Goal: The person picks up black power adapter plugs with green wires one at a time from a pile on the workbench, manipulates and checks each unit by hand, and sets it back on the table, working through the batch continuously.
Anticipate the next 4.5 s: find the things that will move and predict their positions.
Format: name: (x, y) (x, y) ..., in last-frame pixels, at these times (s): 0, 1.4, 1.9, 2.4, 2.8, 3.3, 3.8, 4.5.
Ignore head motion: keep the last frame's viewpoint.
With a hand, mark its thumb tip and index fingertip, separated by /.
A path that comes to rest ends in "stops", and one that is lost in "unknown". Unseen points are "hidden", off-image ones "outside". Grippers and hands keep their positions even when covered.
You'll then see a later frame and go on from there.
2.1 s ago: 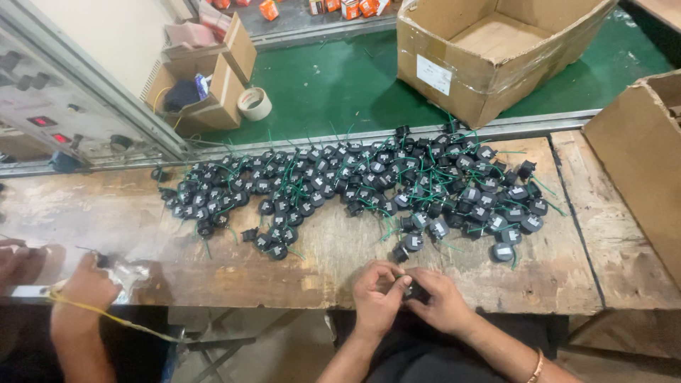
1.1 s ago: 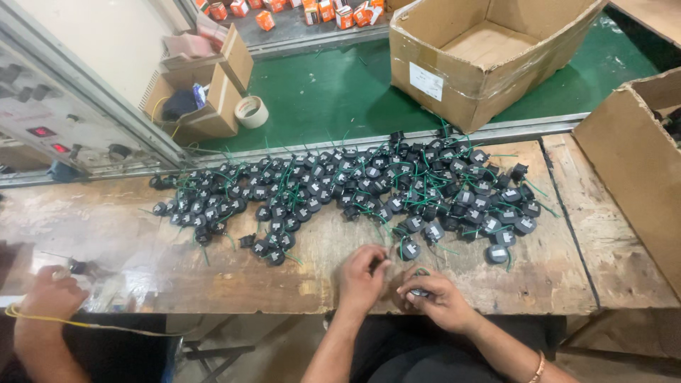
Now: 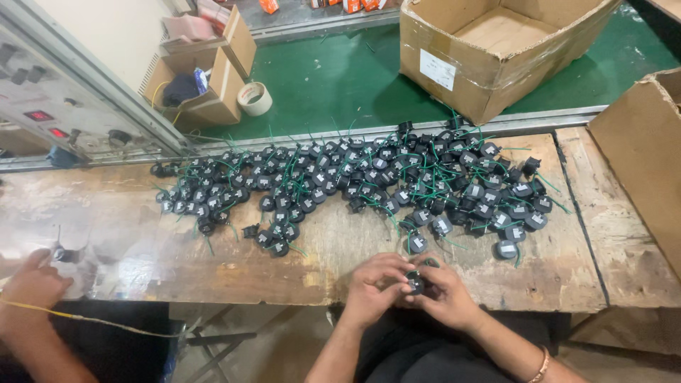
black plug with green wire: (415, 284) (437, 289) (447, 279) (437, 292) (433, 298) (437, 296) (450, 276) (455, 268)
black plug with green wire: hidden (356, 256) (382, 266) (417, 285) (410, 295) (413, 293) (430, 272) (436, 262)
black plug with green wire: hidden (389, 226) (389, 226) (389, 226) (389, 226) (389, 226) (389, 226) (376, 260)
left hand: (408, 287)/(405, 279) (368, 263)/(353, 246) (373, 262)/(380, 260) (410, 284)/(405, 268) (402, 292)/(403, 283) (391, 267)/(381, 268) (373, 230)/(359, 216) (368, 255)/(365, 255)
right hand: (407, 301)/(407, 276) (409, 297)/(417, 287) (423, 287)/(414, 255) (412, 304)/(410, 273) (409, 307)/(407, 284) (412, 306)/(410, 283) (432, 289)/(419, 266) (438, 275)/(428, 252)

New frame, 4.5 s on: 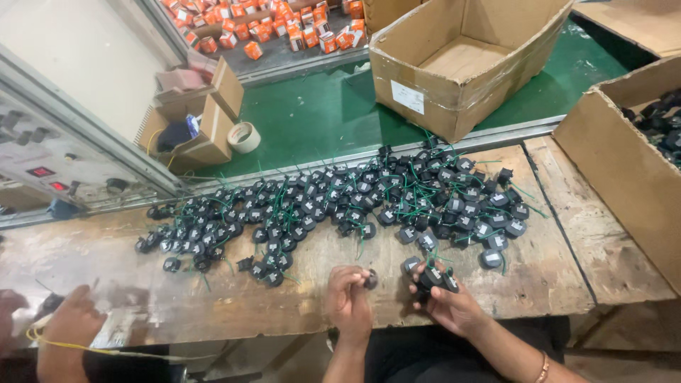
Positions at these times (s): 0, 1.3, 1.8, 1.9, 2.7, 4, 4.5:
black plug with green wire: (449, 281) (448, 293) (450, 294) (453, 289) (453, 287) (451, 291) (454, 294)
black plug with green wire: (369, 280) (424, 307) (421, 303) (424, 297) (419, 281) (418, 273) (415, 288)
black plug with green wire: (367, 230) (367, 230) (367, 232) (364, 240) (416, 301) (415, 295) (421, 309)
left hand: (362, 276)/(359, 277) (419, 286)/(408, 271) (369, 251)/(367, 244) (360, 248)/(359, 242) (401, 285)/(406, 276) (419, 288)/(406, 279) (386, 245)/(380, 223)
right hand: (434, 290)/(422, 268) (428, 304)/(418, 274) (430, 308)/(420, 282) (433, 301)/(423, 277) (432, 301)/(425, 262) (425, 303)/(428, 267) (439, 306)/(424, 271)

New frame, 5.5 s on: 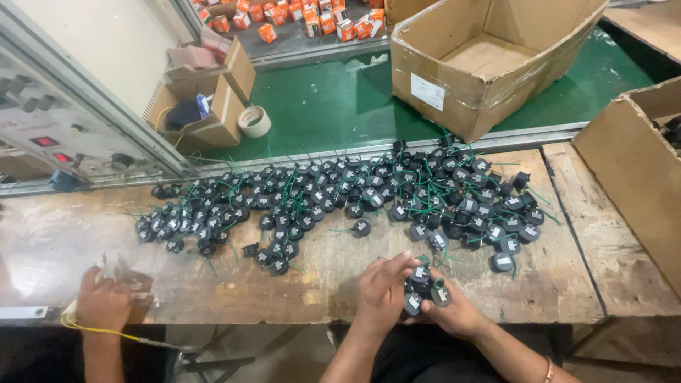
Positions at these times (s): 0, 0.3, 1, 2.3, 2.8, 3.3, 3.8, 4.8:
black plug with green wire: (441, 295) (443, 291) (440, 295) (440, 298) (449, 291) (444, 292) (443, 292) (507, 290)
black plug with green wire: (413, 303) (412, 293) (421, 297) (405, 315) (417, 311) (421, 319) (423, 321) (474, 307)
black plug with green wire: (419, 277) (425, 269) (422, 269) (420, 285) (428, 273) (419, 276) (424, 280) (495, 269)
black plug with green wire: (361, 228) (361, 228) (361, 228) (359, 230) (350, 243) (368, 260) (418, 267) hidden
left hand: (406, 270)/(411, 253) (403, 295)/(402, 282) (421, 286)/(417, 273) (353, 240)/(351, 228) (344, 241)/(335, 226) (351, 253)/(344, 245) (405, 270)/(409, 263) (315, 299)/(308, 292)
right hand: (424, 302)/(412, 263) (422, 297)/(415, 257) (416, 306)/(413, 261) (423, 315)/(406, 277) (439, 298)/(414, 262) (442, 299)/(406, 263) (438, 297)/(407, 280) (502, 295)/(475, 252)

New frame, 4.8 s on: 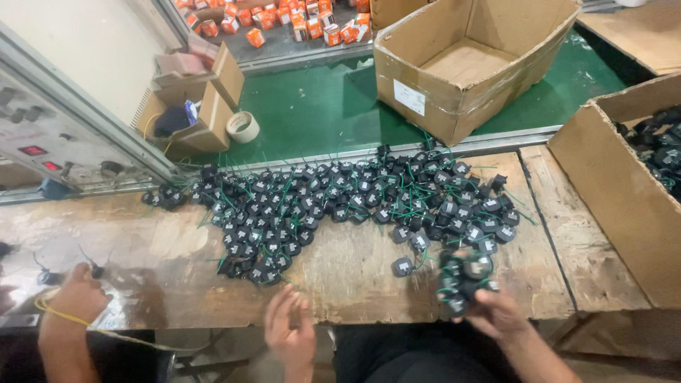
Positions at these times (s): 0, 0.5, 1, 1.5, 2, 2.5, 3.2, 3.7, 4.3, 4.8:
black plug with green wire: hidden hidden hidden hidden (357, 266) (334, 267) (397, 307) (403, 300) hidden hidden
black plug with green wire: hidden hidden hidden hidden (367, 279) (368, 278) (368, 278) (380, 288) (394, 300) (404, 290)
left hand: (304, 301)/(297, 294) (272, 273)/(233, 259) (319, 263)/(284, 251) (391, 263)/(375, 240) (363, 292)/(356, 282) (330, 263)/(331, 256) (391, 296)/(379, 294) (334, 282)/(336, 274) (378, 303)/(384, 295) (340, 243)/(333, 239)
right hand: (481, 293)/(457, 252) outside (457, 278)/(450, 269) (387, 301)/(377, 292) (401, 289)/(394, 278) (402, 305)/(390, 271) (388, 321)/(388, 302) (391, 309)/(383, 287) (390, 321)/(389, 296) (394, 306)/(385, 277)

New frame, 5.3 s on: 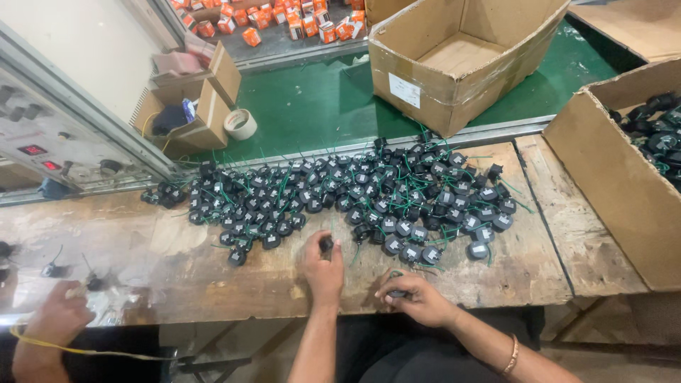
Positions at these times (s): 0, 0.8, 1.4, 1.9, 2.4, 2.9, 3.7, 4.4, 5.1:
black plug with green wire: (326, 244) (398, 311) (403, 311) (405, 307) (388, 313) (393, 307) (392, 307) (397, 304) (398, 307)
bunch of black plugs: hidden (259, 231) (259, 231) (257, 229) (339, 238) (339, 259) stops
left hand: (336, 244)/(327, 237) (406, 287)/(415, 277) (404, 299)/(391, 297) (255, 205)/(232, 195) (361, 244)/(334, 225) (287, 253)/(262, 237) (289, 224)/(275, 202) (186, 203)/(171, 202) (268, 199)/(251, 188)
right hand: (384, 299)/(377, 296) (395, 331)/(379, 307) (392, 328)/(388, 309) (385, 324)/(393, 312) (375, 332)/(380, 316) (376, 326)/(380, 313) (377, 325)/(380, 311) (386, 321)/(388, 309) (389, 325)/(389, 312)

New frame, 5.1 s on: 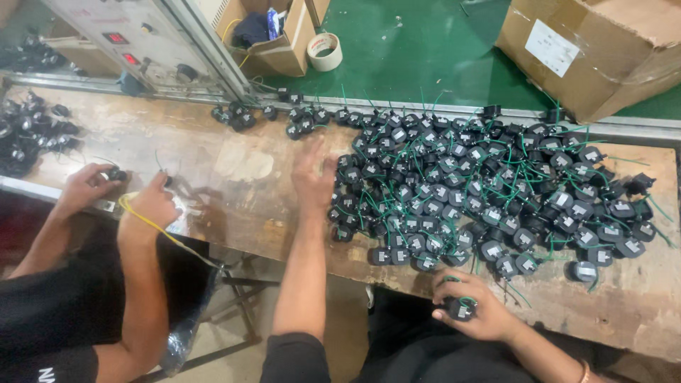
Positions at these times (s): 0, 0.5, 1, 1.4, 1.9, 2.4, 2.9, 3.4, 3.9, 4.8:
black plug with green wire: (462, 309) (461, 308) (463, 316) (457, 312) (459, 312) (450, 312) (448, 308) (474, 287) (473, 291) (479, 268)
black plug with green wire: hidden hidden hidden hidden hidden hidden (300, 192) (407, 267) (449, 281) (472, 285)
left hand: (338, 149)/(322, 131) (316, 91)/(302, 75) (310, 134)/(304, 126) (285, 103)/(254, 88) (320, 160)/(307, 145) (252, 105)/(227, 92) (285, 173)/(291, 166) (397, 248)/(406, 243) (441, 289)/(436, 283) (380, 163)/(384, 140)
right hand: (434, 316)/(438, 303) (434, 314)/(439, 302) (437, 321)/(440, 308) (431, 318)/(435, 306) (432, 319)/(436, 305) (425, 316)/(431, 304) (424, 315)/(427, 302) (452, 299)/(443, 258) (442, 294)/(443, 273) (503, 267)/(474, 247)

